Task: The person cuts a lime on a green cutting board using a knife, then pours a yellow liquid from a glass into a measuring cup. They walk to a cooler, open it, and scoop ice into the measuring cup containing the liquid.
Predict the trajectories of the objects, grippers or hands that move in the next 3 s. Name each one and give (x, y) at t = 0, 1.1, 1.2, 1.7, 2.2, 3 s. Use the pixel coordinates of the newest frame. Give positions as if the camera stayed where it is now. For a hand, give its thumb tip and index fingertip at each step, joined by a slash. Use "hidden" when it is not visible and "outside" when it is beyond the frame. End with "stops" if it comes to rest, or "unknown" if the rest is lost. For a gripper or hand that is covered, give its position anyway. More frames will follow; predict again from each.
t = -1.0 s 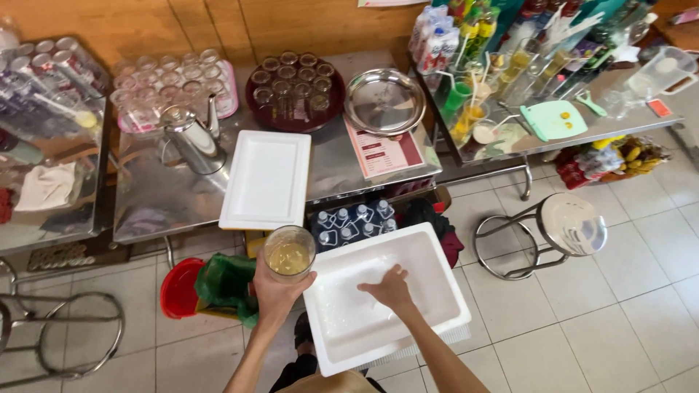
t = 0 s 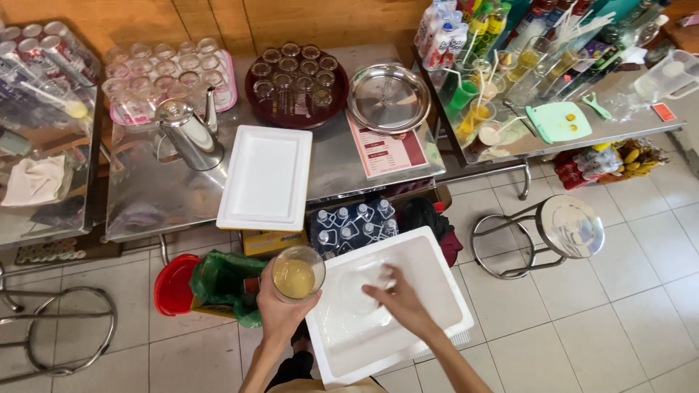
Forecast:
clear cup of yellow drink: (297, 274) (269, 279) (258, 282) (232, 294) (231, 290) (240, 292)
yellow and white cooler lid: (265, 178) (265, 178) (265, 178) (264, 175) (273, 164) (376, 307)
left hand: (319, 292)/(280, 258) (296, 297)/(256, 265) (287, 299)/(246, 268) (263, 303)/(218, 282) (261, 304)/(221, 278) (280, 312)/(231, 273)
right hand: (364, 287)/(381, 267) (355, 320)/(381, 282) (351, 313)/(373, 280) (286, 204)/(310, 208) (293, 178)/(301, 176) (465, 343)/(417, 323)

